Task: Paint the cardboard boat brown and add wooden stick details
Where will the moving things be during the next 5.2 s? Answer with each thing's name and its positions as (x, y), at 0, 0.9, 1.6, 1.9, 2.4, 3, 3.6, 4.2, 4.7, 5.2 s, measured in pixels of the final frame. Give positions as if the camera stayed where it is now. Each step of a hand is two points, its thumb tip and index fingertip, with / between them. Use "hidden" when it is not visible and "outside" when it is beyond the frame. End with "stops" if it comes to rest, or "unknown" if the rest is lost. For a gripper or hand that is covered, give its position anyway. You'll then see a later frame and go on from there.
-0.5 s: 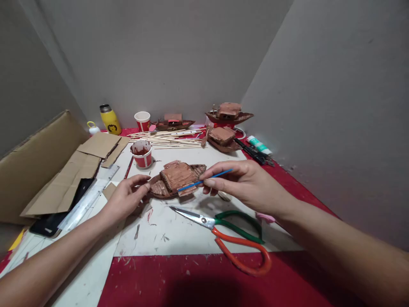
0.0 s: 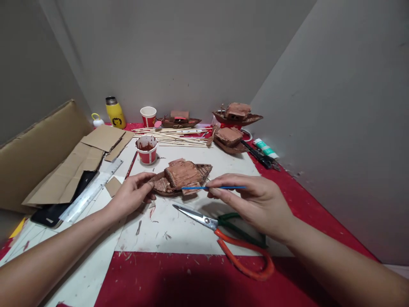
blue paintbrush: (213, 188) (226, 209) (213, 208) (211, 213) (225, 218) (224, 167) (214, 174) (189, 193) (354, 231) (307, 246)
wooden stick oar with cardboard blade: (217, 190) (217, 190) (217, 190) (217, 190) (217, 190) (217, 190) (217, 190) (174, 213) (167, 203) (161, 217)
left hand: (158, 183)/(159, 178) (155, 186)/(160, 179) (157, 186)/(161, 182) (157, 187)/(161, 183) (157, 186)/(161, 182) (146, 174)/(146, 170) (137, 174)/(141, 169) (185, 226)/(188, 219) (143, 183)/(152, 190) (143, 182)/(149, 204)
right hand: (212, 190)/(205, 190) (234, 213)/(223, 211) (220, 211)/(208, 211) (220, 218)/(204, 218) (233, 224)/(221, 221) (223, 186)/(220, 178) (234, 176)/(228, 170) (200, 245)/(187, 238) unknown

